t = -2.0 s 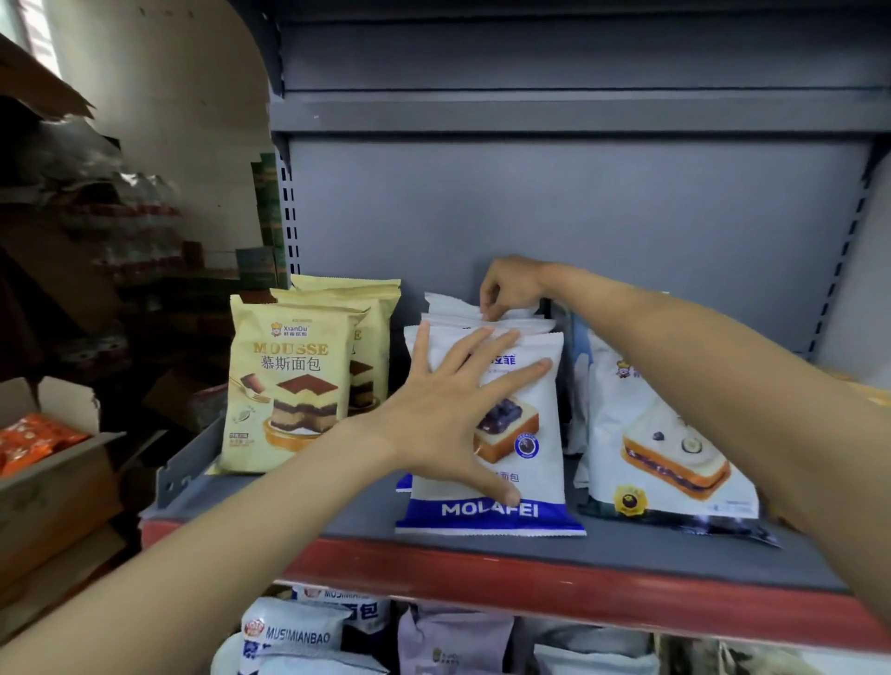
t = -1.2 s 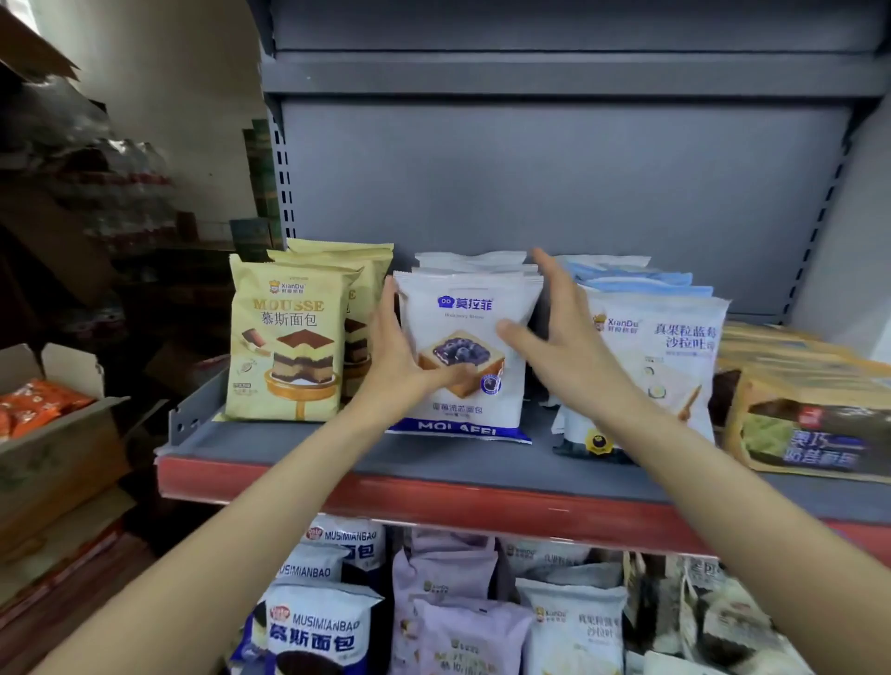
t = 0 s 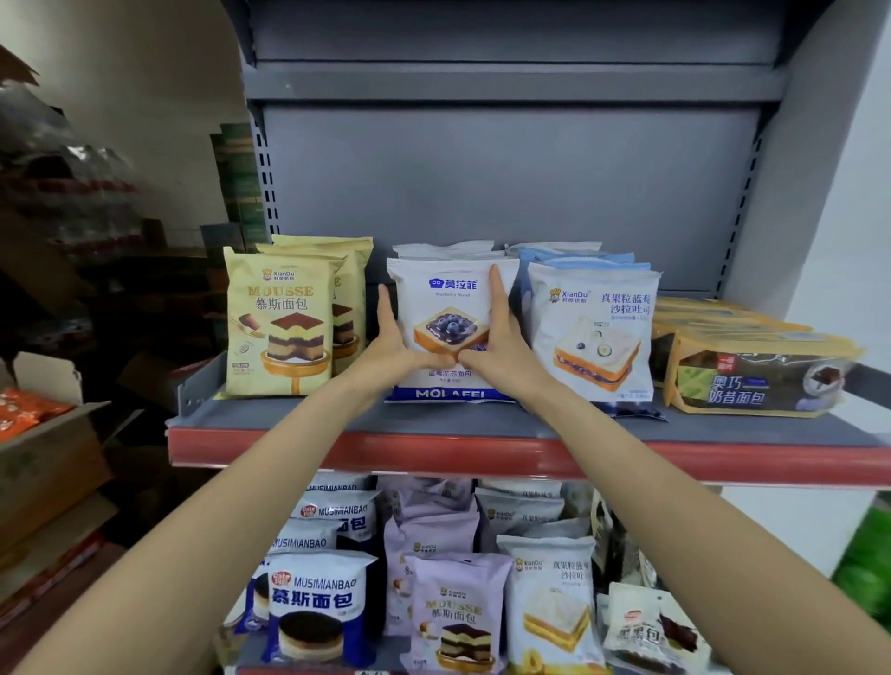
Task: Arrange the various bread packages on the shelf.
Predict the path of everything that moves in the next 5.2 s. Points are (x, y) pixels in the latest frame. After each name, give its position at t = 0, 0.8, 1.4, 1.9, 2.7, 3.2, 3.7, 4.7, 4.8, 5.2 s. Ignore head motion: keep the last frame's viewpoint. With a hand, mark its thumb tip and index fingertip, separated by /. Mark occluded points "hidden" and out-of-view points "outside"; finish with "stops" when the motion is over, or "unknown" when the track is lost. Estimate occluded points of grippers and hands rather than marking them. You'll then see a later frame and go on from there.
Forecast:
yellow mousse bread pack: (278, 323) (278, 323) (287, 328) (297, 325) (282, 324) (284, 322) (295, 324) (299, 323) stops
yellow mousse bread pack: (345, 303) (345, 303) (283, 251) (286, 250) (265, 246) (265, 246) (265, 246) (281, 244) stops
left hand: (454, 363)/(384, 291) (197, 324)/(215, 314) (271, 341)/(242, 277) (285, 341)/(252, 263) (264, 337)/(245, 252) (238, 306)/(236, 257) (262, 315)/(269, 259) (275, 341)/(238, 230) (277, 341)/(239, 230) (281, 342)/(243, 238)
right hand: (451, 354)/(488, 262) (370, 357)/(363, 350) (259, 349)/(353, 271) (289, 347)/(344, 269) (282, 387)/(271, 272) (264, 340)/(311, 252) (280, 343)/(327, 257) (298, 305)/(367, 246) stops

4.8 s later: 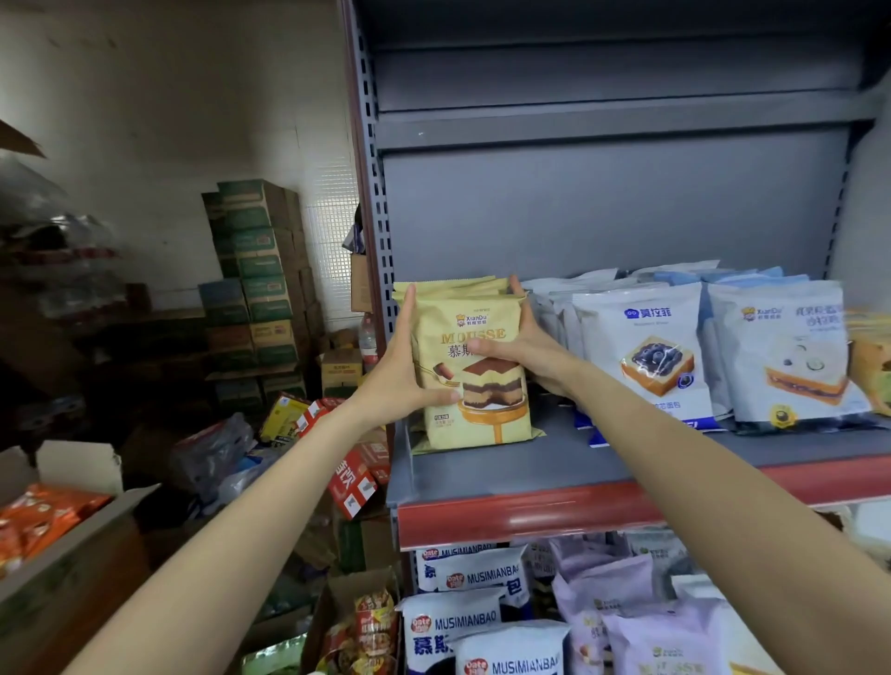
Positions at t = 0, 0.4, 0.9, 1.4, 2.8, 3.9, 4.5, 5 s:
blue and white Musimianbao pack: (511, 651) (511, 651) (511, 651) (511, 651) outside outside stops
blue and white Musimianbao pack: (448, 618) (448, 618) (448, 618) (448, 618) (480, 607) (493, 613) stops
left hand: (471, 393)/(414, 279) (459, 393)/(410, 287) (439, 382)/(407, 321) outside outside/(431, 634) outside/(478, 601) stops
right hand: (468, 352)/(512, 284) (467, 352)/(512, 285) (500, 378)/(543, 299) outside outside/(541, 618) (477, 576)/(468, 538) (475, 560)/(474, 549) (455, 555)/(455, 550)

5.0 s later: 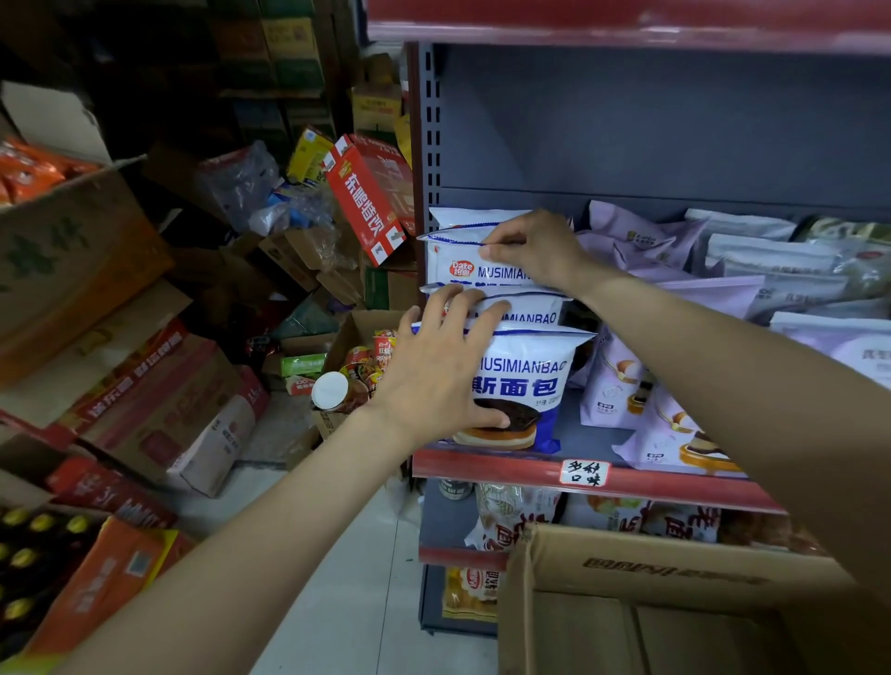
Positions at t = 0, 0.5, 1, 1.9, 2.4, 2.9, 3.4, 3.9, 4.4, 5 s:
blue and white Musimianbao pack: (507, 387) (507, 385) (509, 383) (495, 370) (484, 372) (474, 373) stops
blue and white Musimianbao pack: (462, 232) (470, 234) (471, 234) (489, 232) stops
purple mousse bread pack: (685, 425) (685, 425) (685, 425) (685, 425) (685, 425) (685, 425) (699, 397) (703, 393) (693, 398) (692, 403)
purple mousse bread pack: (617, 369) (617, 369) (617, 369) (617, 369) (617, 369) (617, 369) (617, 369) (617, 369) (769, 310) (769, 310)
purple mousse bread pack: (588, 250) (588, 250) (588, 250) (588, 250) (588, 250) (588, 250) (588, 250) (588, 250) (588, 250) (617, 254)
left hand: (511, 415)/(500, 297) (510, 412)/(499, 294) (512, 403)/(501, 292) (480, 386)/(437, 317) (479, 388)/(425, 319) (690, 451)/(623, 365) (674, 423)/(595, 343) (674, 424)/(595, 332) (727, 394)/(674, 259) (730, 409)/(677, 283)
right hand: (480, 250)/(480, 249) (494, 220)/(483, 220) (515, 232)/(493, 226) (504, 404)/(580, 318) (496, 405)/(577, 326) (811, 433)/(887, 378) (725, 441)/(784, 353) (749, 427)/(773, 341) (710, 271)/(672, 263) (658, 259)/(632, 235)

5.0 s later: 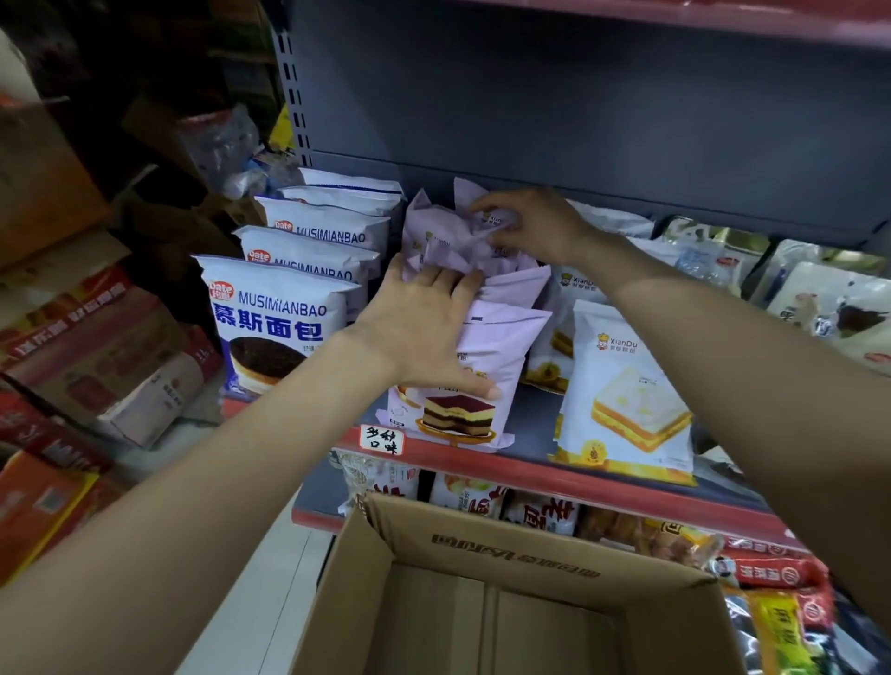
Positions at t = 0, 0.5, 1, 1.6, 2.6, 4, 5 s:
purple mousse bread pack: (462, 376) (459, 378) (461, 378) (462, 375) (460, 358) (447, 334) (438, 339)
purple mousse bread pack: (508, 285) (508, 289) (511, 283) (509, 283) (468, 256) stops
purple mousse bread pack: (448, 230) (480, 241) (472, 230) stops
left hand: (497, 386)/(480, 259) (496, 389)/(478, 263) (500, 381)/(511, 269) (497, 379)/(512, 264) (439, 383)/(381, 304) (440, 397)/(414, 277) (612, 449)/(585, 330)
right hand: (491, 239)/(473, 213) (532, 241)/(520, 238) (539, 212)/(518, 215) (477, 217)/(483, 207) (454, 373)/(547, 299) (423, 405)/(474, 298) (612, 439)/(677, 366)

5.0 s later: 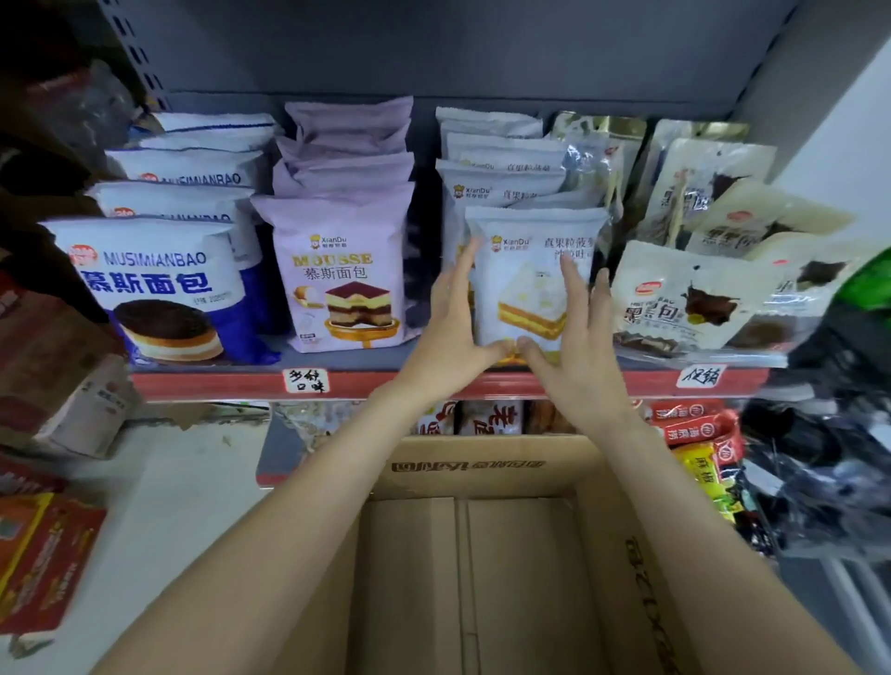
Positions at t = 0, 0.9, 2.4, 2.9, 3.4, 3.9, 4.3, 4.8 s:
white pineapple toast pack: (532, 284) (510, 276) (485, 250) (489, 254) (492, 252) (496, 249) (490, 256) (490, 261)
white pineapple toast pack: (494, 188) (494, 188) (477, 162) (469, 158) (471, 158) (531, 160) stops
left hand: (519, 341)/(477, 234) (523, 324)/(452, 223) (516, 279)/(410, 197) (502, 261)/(406, 188) (511, 292)/(457, 177) (522, 277)/(496, 180) (565, 201)/(513, 132) (554, 235)/(521, 150)
right hand: (519, 333)/(563, 252) (514, 301)/(569, 232) (495, 203)/(542, 175) (521, 140)/(503, 134) (535, 160)/(528, 156) (531, 121)/(512, 112) (545, 108)/(533, 112) (528, 135)/(522, 134)

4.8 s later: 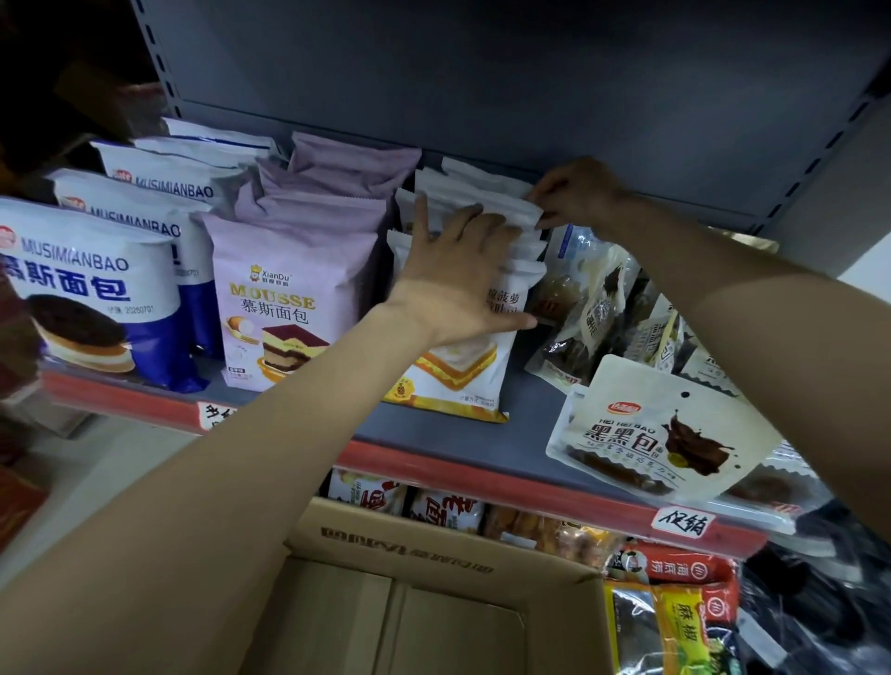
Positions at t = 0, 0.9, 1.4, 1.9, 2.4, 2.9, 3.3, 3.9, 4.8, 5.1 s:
white pineapple toast pack: (457, 330) (455, 319) (455, 317) (458, 316) (456, 315) (454, 312) (445, 317) stops
white pineapple toast pack: (518, 234) (518, 234) (422, 211) (455, 205) (471, 208) stops
cream chocolate bread pouch: (665, 433) (665, 433) (665, 433) (665, 433) (665, 433) (665, 433) (665, 433) (656, 437) (629, 439) (627, 436)
cream chocolate bread pouch: (588, 320) (588, 320) (588, 320) (588, 320) (588, 320) (588, 320) (588, 320) (588, 320) (588, 302) (577, 293)
left hand: (532, 317)/(514, 220) (453, 395)/(489, 291) (445, 386)/(484, 292) (443, 387)/(484, 292) (446, 377)/(483, 292) (430, 370)/(411, 264) (424, 405)/(419, 300) (676, 433)/(623, 291) (612, 428)/(635, 383) (614, 431)/(630, 366)
right hand: (531, 207)/(527, 205) (528, 189)/(523, 182) (424, 210)/(434, 217) (485, 215)/(477, 202) (526, 192)/(512, 161) (469, 374)/(484, 281) (470, 413)/(471, 325) outside/(832, 365) (606, 253)/(599, 241) (624, 241)/(605, 226)

